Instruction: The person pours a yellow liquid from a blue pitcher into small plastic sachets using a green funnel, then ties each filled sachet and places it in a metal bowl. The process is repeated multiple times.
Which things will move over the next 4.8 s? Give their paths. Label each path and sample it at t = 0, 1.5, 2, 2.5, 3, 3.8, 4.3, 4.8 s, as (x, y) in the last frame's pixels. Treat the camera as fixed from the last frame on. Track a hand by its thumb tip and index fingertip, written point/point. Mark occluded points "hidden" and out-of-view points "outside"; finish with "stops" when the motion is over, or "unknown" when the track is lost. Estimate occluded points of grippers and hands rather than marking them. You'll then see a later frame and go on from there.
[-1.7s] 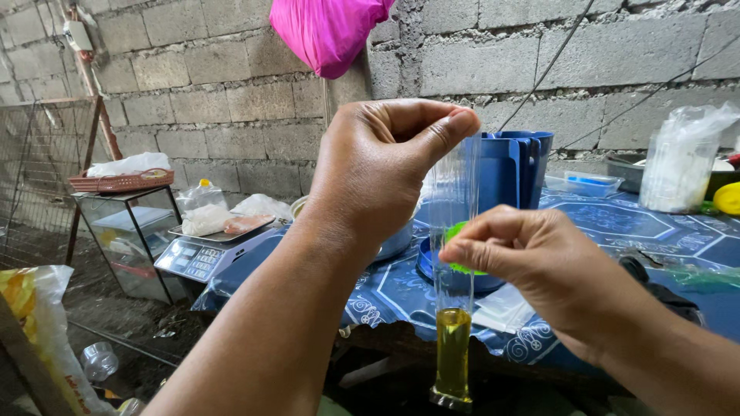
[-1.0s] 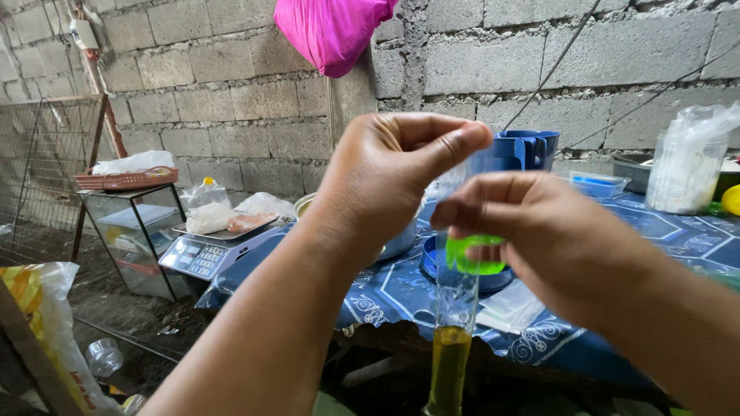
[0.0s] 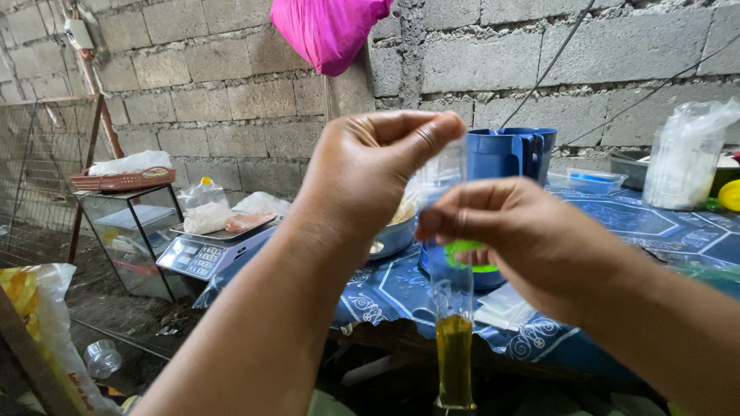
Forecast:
clear sachet of yellow liquid: (452, 295) (451, 311) (466, 282) (459, 261) (477, 250) (467, 269) (463, 270) (398, 202)
left hand: (452, 123)/(458, 126) (491, 143)/(475, 152) (439, 137)/(468, 150) (468, 168)/(495, 185) (471, 158)/(509, 179) (472, 179)/(496, 201) (465, 181)/(486, 198) (326, 149)/(342, 142)
right hand: (440, 211)/(427, 232) (473, 183)/(454, 195) (476, 127)/(460, 136) (493, 96)/(479, 121) (492, 73)/(498, 100) (499, 115)/(496, 128) (477, 107)/(475, 129) (412, 253)/(432, 224)

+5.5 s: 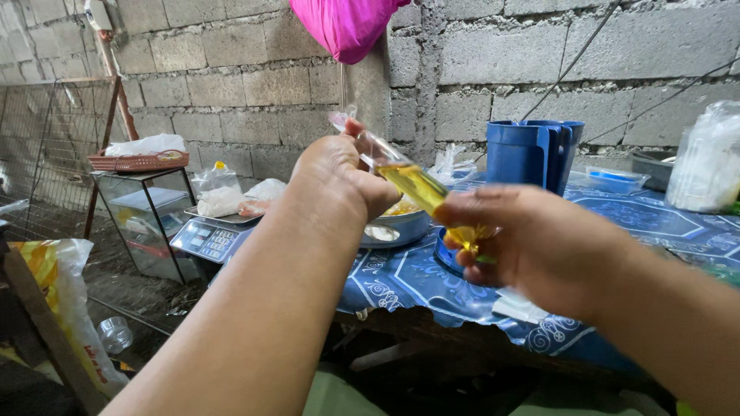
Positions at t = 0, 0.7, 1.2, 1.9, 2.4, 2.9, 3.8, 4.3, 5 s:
clear sachet of yellow liquid: (410, 183) (406, 199) (427, 237) (391, 268) (399, 286) (450, 291) (418, 270) (583, 63) (484, 255)
left hand: (343, 136)/(353, 126) (349, 140)/(353, 130) (403, 136)/(417, 147) (434, 192)/(445, 209) (443, 200)/(441, 211) (474, 216)/(477, 228) (462, 244)/(455, 232) (566, 8)/(527, 53) (472, 164)/(479, 165)
right hand: (442, 203)/(439, 221) (425, 236)/(434, 233) (469, 179)/(453, 153) (489, 186)/(488, 220) (471, 191)/(469, 234) (489, 173)/(473, 191) (520, 182)/(506, 209) (541, 81)/(500, 93) (491, 170)/(498, 151)

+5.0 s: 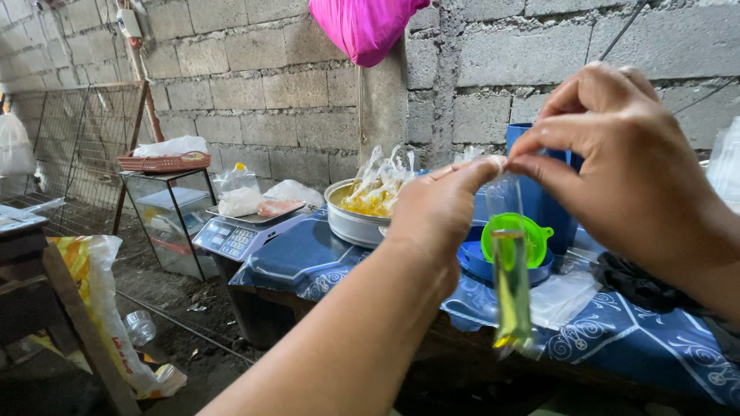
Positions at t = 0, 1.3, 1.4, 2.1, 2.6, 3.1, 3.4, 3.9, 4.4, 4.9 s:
clear sachet of yellow liquid: (510, 257) (505, 247) (514, 236) (491, 252) (512, 264) (476, 272) (494, 278) (490, 272) (509, 267) (522, 252)
left hand: (499, 164)/(506, 165) (516, 165)/(503, 170) (520, 168)/(506, 172) (516, 173)/(503, 168) (508, 176)/(506, 184) (498, 186)/(488, 198) (495, 199)/(486, 211) (500, 189)/(500, 182) (530, 186)/(545, 202) (540, 165)/(570, 172)
right hand: (518, 170)/(527, 151) (522, 162)/(526, 170) (526, 152)/(524, 167) (536, 152)/(528, 171) (521, 174)/(535, 180) (501, 199)/(514, 195) (500, 212)/(524, 233) (510, 179)/(537, 204) (548, 141)/(559, 174) (559, 101)/(578, 125)

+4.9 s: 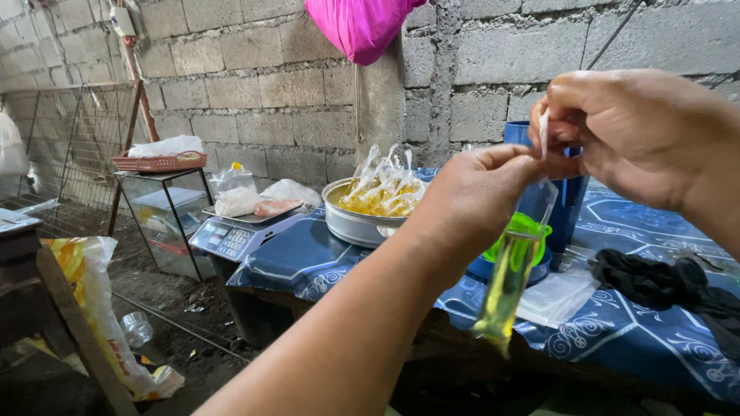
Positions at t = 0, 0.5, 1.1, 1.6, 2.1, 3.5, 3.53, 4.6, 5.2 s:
clear sachet of yellow liquid: (518, 252) (501, 276) (533, 225) (529, 246) (436, 198) hidden hidden hidden hidden
black cloth: (673, 289) (673, 289) (673, 289) (673, 289) (673, 289) (639, 259) (648, 256) (662, 228) (643, 221)
left hand: (536, 165)/(565, 172) (555, 147)/(570, 171) (548, 141)/(570, 156) (545, 156)/(569, 171) (431, 141)/(439, 144) (455, 141)/(449, 133) (470, 143)/(466, 144) (728, 252)/(720, 273) (656, 289)/(659, 268)
right hand: (553, 102)/(572, 126) (558, 113)/(584, 113) (558, 81)/(585, 87) (554, 103)/(573, 107) (541, 131)/(518, 159) (658, 233)/(662, 234) (659, 233)/(663, 233) (728, 193)/(704, 222) (663, 193)/(668, 196)

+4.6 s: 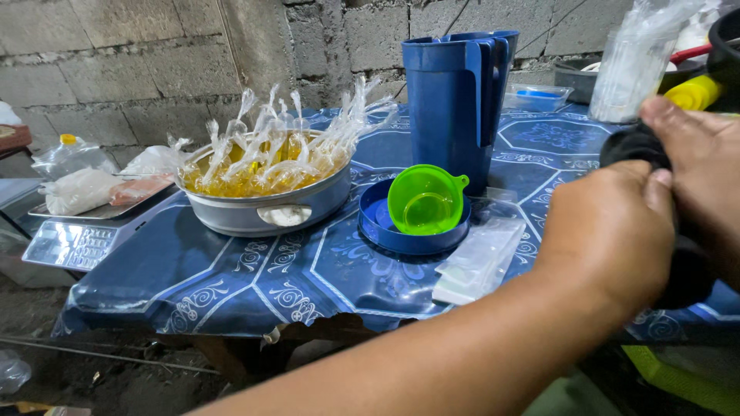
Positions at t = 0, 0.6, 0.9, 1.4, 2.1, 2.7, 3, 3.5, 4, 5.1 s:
black cloth: (665, 214) (609, 188) (482, 180) stops
empty clear plastic sachet: (495, 214) (495, 214) (506, 201) (507, 172) (411, 128) (330, 115) (375, 158) (389, 169) (395, 178) (319, 176)
left hand: (668, 186)/(655, 210) (592, 243)/(589, 212) (538, 255)/(551, 241) (537, 220)/(549, 220) (378, 112)/(385, 114) (358, 120)/(368, 126) (398, 178)/(409, 197) (417, 187)/(417, 207) (398, 171)/(421, 224) (361, 201)/(372, 203)
right hand: (657, 109)/(630, 147) (580, 116)/(585, 118) (527, 214)/(497, 201) (541, 142)/(546, 144) (499, 190)/(493, 195) (483, 126)/(471, 165) (438, 129)/(439, 165) (446, 139)/(453, 165) (451, 149)/(459, 177) (459, 212)/(456, 196)

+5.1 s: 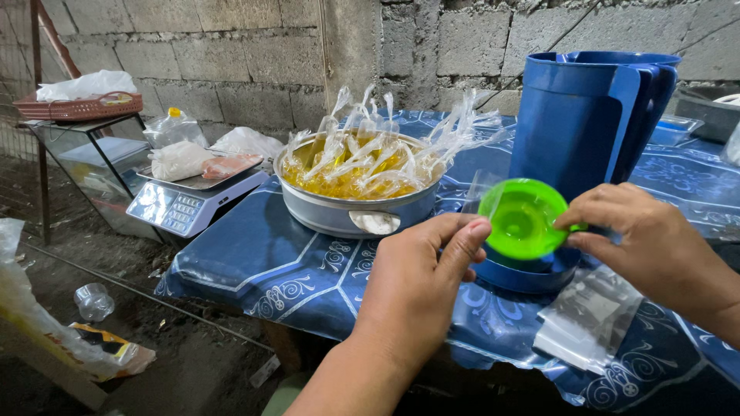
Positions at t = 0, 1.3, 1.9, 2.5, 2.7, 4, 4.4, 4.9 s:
empty clear plastic sachet: (480, 208) (489, 203) (494, 204) (511, 205) (513, 206) (506, 196) (504, 185) (505, 179)
green plastic funnel: (524, 218) (567, 117) (564, 115) (577, 95) (579, 95) (535, 69) (514, 54) (515, 58)
left hand: (485, 228)/(487, 229) (495, 223)/(479, 203) (505, 220)/(493, 203) (519, 177)/(519, 187) (528, 168)/(530, 177) (530, 149)/(516, 153) (522, 132)/(517, 144) (521, 134)/(519, 147)
right hand: (565, 245)/(565, 226) (635, 117)/(636, 115) (636, 112)/(637, 110) (654, 91)/(649, 92) (659, 90)/(651, 90) (585, 55)/(588, 58) (582, 72)/(588, 76) (573, 100)/(578, 105)

